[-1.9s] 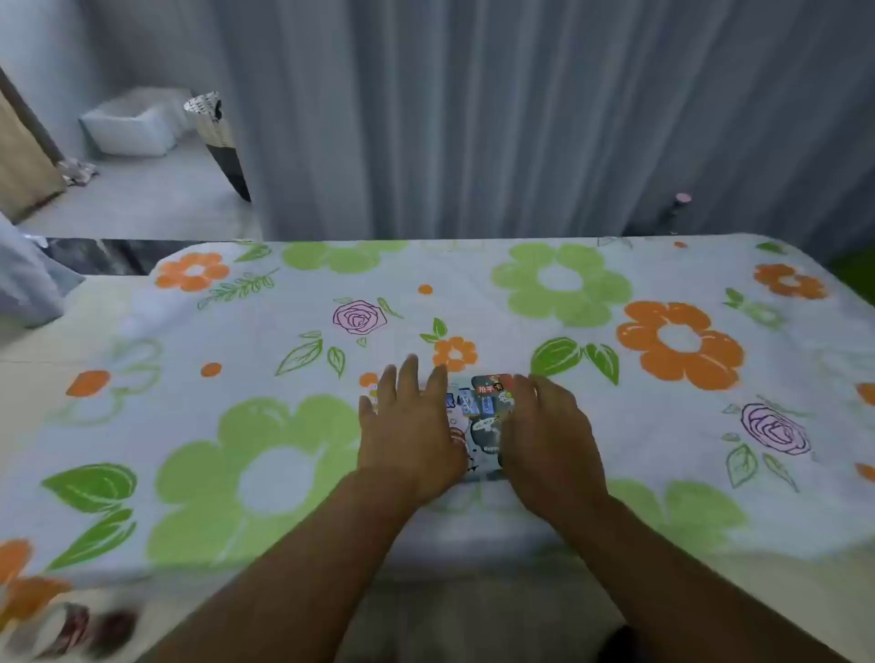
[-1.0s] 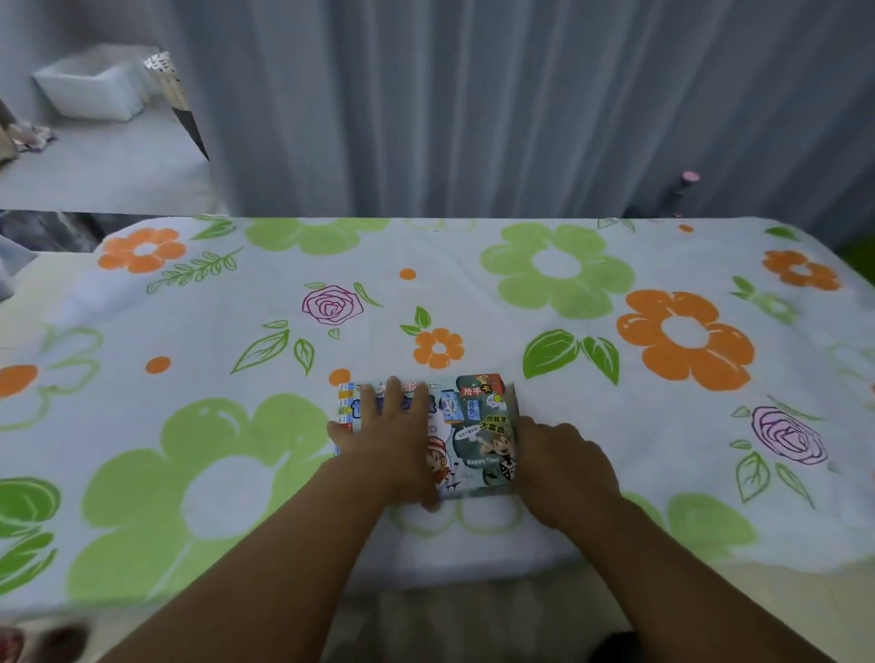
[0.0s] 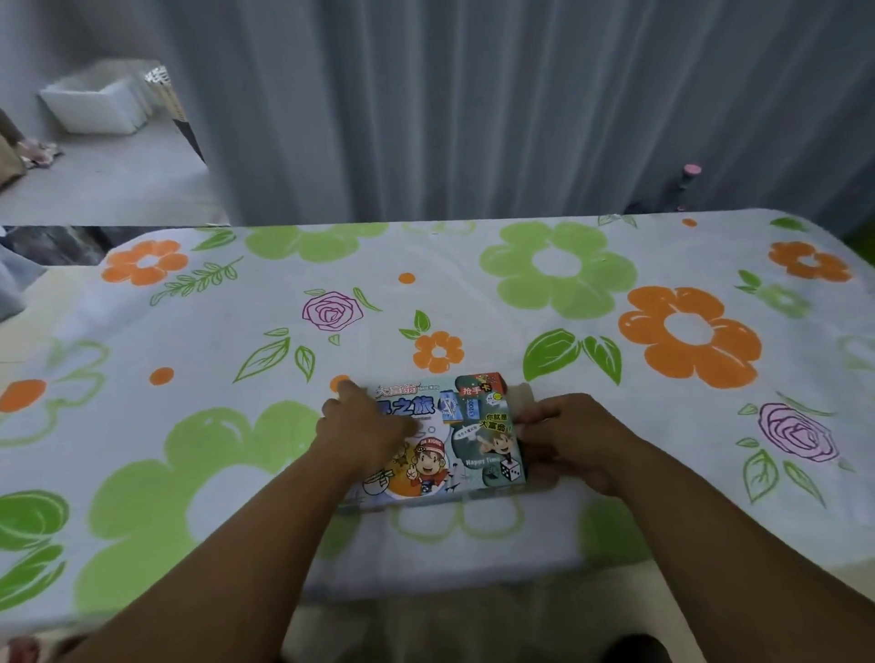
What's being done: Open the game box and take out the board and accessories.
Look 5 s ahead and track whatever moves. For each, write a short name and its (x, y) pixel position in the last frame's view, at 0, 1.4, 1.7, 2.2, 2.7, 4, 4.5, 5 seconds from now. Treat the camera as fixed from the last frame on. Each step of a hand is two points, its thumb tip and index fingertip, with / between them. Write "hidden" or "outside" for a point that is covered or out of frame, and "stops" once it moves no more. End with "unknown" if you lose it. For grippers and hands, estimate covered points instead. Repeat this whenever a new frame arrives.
illustrated cardboard game box: (427, 440) (436, 425) (432, 422) (436, 423) (435, 427) (462, 406) (470, 423) (481, 469)
blue plastic tray: hidden hidden hidden hidden (536, 430) (620, 408) (628, 395) (483, 403)
colorful folding paper game board: hidden hidden hidden hidden hidden (602, 400) (607, 381) (466, 393)
left hand: (420, 419)/(347, 383) (380, 401)/(372, 402) (375, 401)/(368, 401) (372, 405)/(372, 398) (351, 411)/(367, 408) (369, 390)/(381, 391) (378, 393)/(382, 391) (370, 391)/(378, 389)
right hand: (516, 435)/(518, 431) (510, 427)/(502, 439) (509, 422)/(503, 431) (509, 419)/(501, 437) (532, 409)/(518, 427) (652, 398)/(640, 401) (666, 383)/(650, 383) (519, 383)/(523, 394)

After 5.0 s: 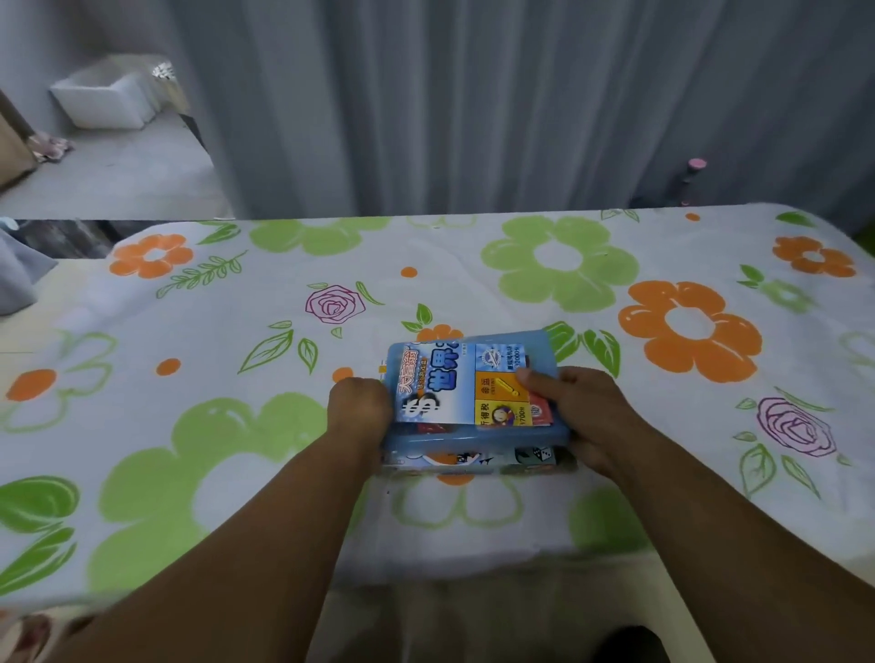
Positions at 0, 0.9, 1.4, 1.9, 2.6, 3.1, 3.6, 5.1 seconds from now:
illustrated cardboard game box: (472, 457) (494, 451) (628, 419) (650, 420) (658, 430) stops
blue plastic tray: (474, 392) (495, 390) (629, 366) (652, 369) (644, 379) stops
colorful folding paper game board: (462, 384) (489, 381) (610, 357) (632, 361) (632, 349) (565, 318) (426, 368) (415, 333)
left hand: (367, 381)/(374, 379) (422, 382)/(421, 393) (551, 364)/(546, 370) (581, 357)/(572, 334) (590, 344)/(586, 345) (506, 327)/(513, 301) (378, 377)/(350, 318) (433, 397)/(355, 297)
right hand: (513, 374)/(518, 385) (546, 357)/(546, 384) (658, 350)/(668, 354) (679, 351)/(708, 344) (681, 342)/(687, 343) (627, 309)/(642, 316) (484, 343)/(497, 340) (446, 335)/(463, 326)

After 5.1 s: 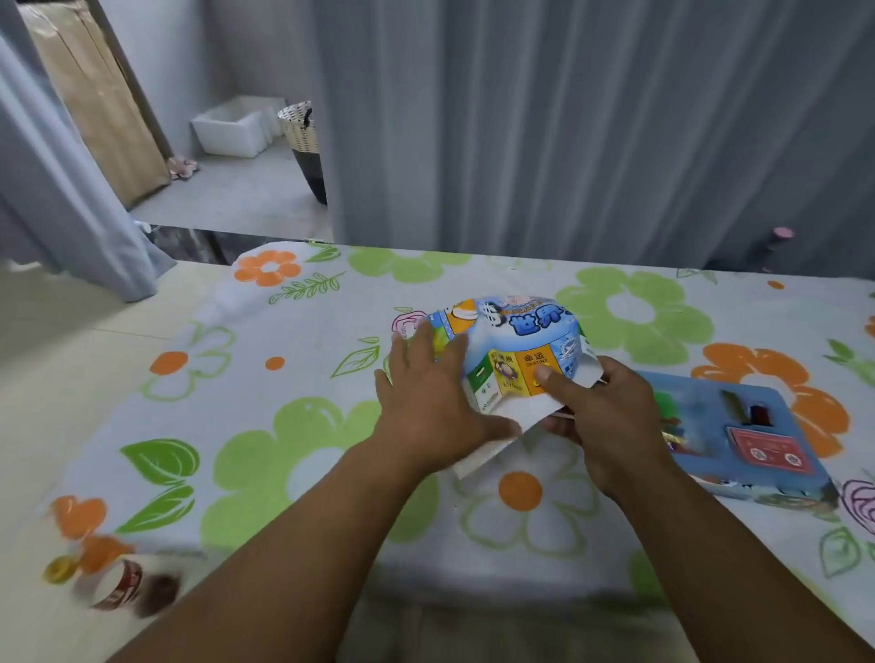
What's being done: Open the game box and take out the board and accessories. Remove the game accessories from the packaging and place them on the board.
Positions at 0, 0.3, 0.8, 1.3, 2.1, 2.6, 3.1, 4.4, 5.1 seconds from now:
colorful folding paper game board: (509, 362) (495, 357) (490, 371) (467, 304) (459, 407) (453, 420) (454, 421) (459, 429) (461, 430)
left hand: (521, 421)/(457, 324) (490, 396)/(460, 326) (442, 365)/(468, 331) (371, 342)/(402, 305) (429, 484)/(441, 423) (428, 507)/(421, 466) (450, 507)/(457, 457) (453, 503)/(454, 473) (608, 447)/(608, 409)
right hand: (537, 368)/(552, 362) (532, 369)/(545, 362) (500, 401)/(510, 375) (546, 358)/(536, 330) (479, 488)/(484, 436) (472, 508)/(481, 458) (475, 507)/(481, 464) (479, 506)/(484, 474) (671, 417)/(678, 393)

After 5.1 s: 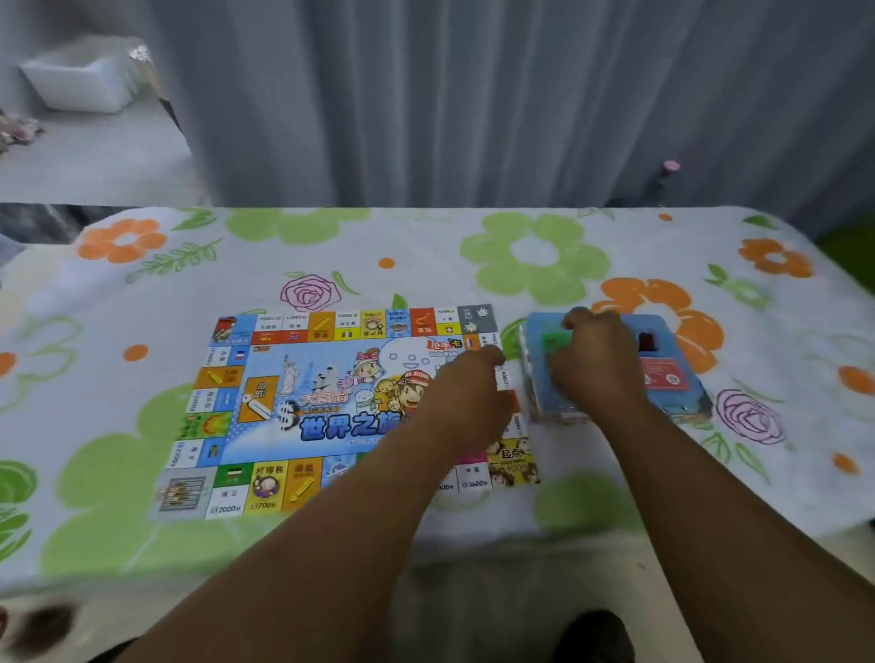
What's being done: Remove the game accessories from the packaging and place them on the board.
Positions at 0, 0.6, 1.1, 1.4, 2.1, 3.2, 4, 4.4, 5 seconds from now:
clear plastic bag for houses: (555, 342) (568, 345) (477, 330) (378, 347) (275, 375) (283, 361) (262, 338) (317, 341) (431, 328)
green and red toy houses: (555, 342) (565, 345) (469, 335) (368, 357) (275, 381) (290, 363) (295, 363) (304, 371) (304, 371)
left hand: (505, 393)/(505, 355) (527, 395)/(532, 368) (495, 383)/(441, 302) (377, 388)/(363, 336) (242, 397)/(243, 354) (245, 372)/(261, 313) (220, 350)/(221, 282) (305, 332)/(252, 282) (372, 335)/(372, 309)
right hand: (566, 355)/(573, 330) (619, 343)/(619, 319) (500, 301)/(507, 306) (390, 334)/(402, 328) (311, 389)/(313, 377) (264, 384)/(289, 338) (264, 378)/(287, 328) (338, 331)/(347, 322) (466, 328)/(466, 328)

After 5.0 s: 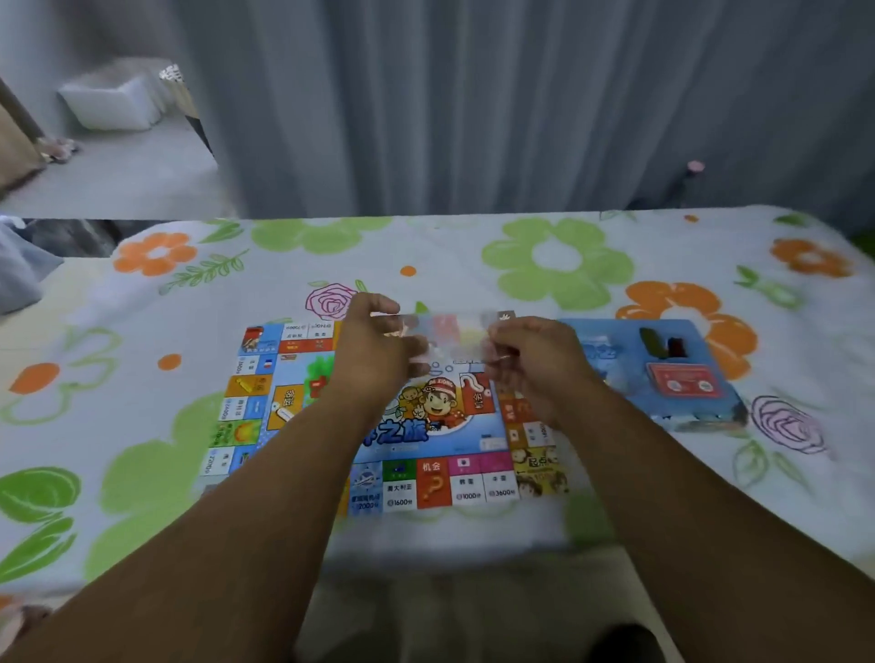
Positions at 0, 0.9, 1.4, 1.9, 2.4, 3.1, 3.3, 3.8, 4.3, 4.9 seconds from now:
clear plastic bag for houses: (455, 336) (588, 344) (640, 349) (644, 348) (597, 354) (592, 347) stops
clear plastic bag for pawns: (596, 382) (596, 382) (608, 382) (619, 381) (555, 355) (546, 358) (545, 358) (549, 353) (473, 371) (465, 439)
left hand: (397, 344)/(398, 318) (536, 349)/(533, 318) (622, 378)/(604, 376) (616, 375)/(603, 367) (558, 359)/(543, 340) (540, 366)/(532, 346) (542, 365)/(532, 346) (542, 371)/(534, 345) (465, 405)/(451, 350) (445, 438)/(446, 418)
right hand: (490, 336)/(490, 336) (642, 339)/(649, 342) (677, 340)/(676, 345) (688, 345)/(688, 345) (639, 360)/(642, 360) (627, 370)/(639, 352) (629, 366)/(646, 354) (583, 325)/(584, 343) (493, 352)/(500, 365) (479, 445)/(487, 443)

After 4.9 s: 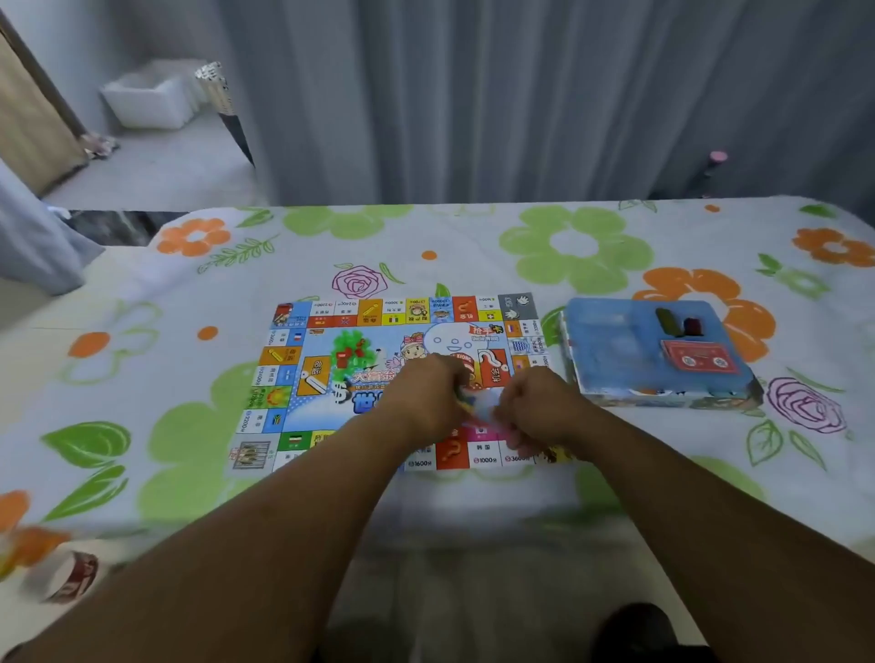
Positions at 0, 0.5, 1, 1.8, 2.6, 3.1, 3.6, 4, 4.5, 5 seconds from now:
clear plastic bag for pawns: (483, 407) (495, 406) (500, 401) (471, 381) (500, 365) (551, 356) (632, 341) (641, 331) (641, 331) hidden
multicolored pawns and dice: hidden (494, 409) (498, 408) (500, 429) stops
left hand: (464, 404)/(465, 387) (474, 403)/(487, 385) (490, 403)/(503, 366) (448, 368)/(439, 346) (462, 378)/(475, 343) (504, 353)/(519, 327) (552, 351)/(556, 330) (595, 356)/(610, 328) (634, 368)/(630, 335) (681, 369)/(679, 357)
right hand: (496, 414)/(504, 412) (497, 441)/(498, 406) (491, 438)/(497, 406) (475, 414)/(487, 377) (521, 349)/(519, 353) (574, 347)/(573, 341) (651, 326)/(650, 332) (700, 336)/(691, 343) (741, 352)/(741, 358) (740, 358)/(742, 361)

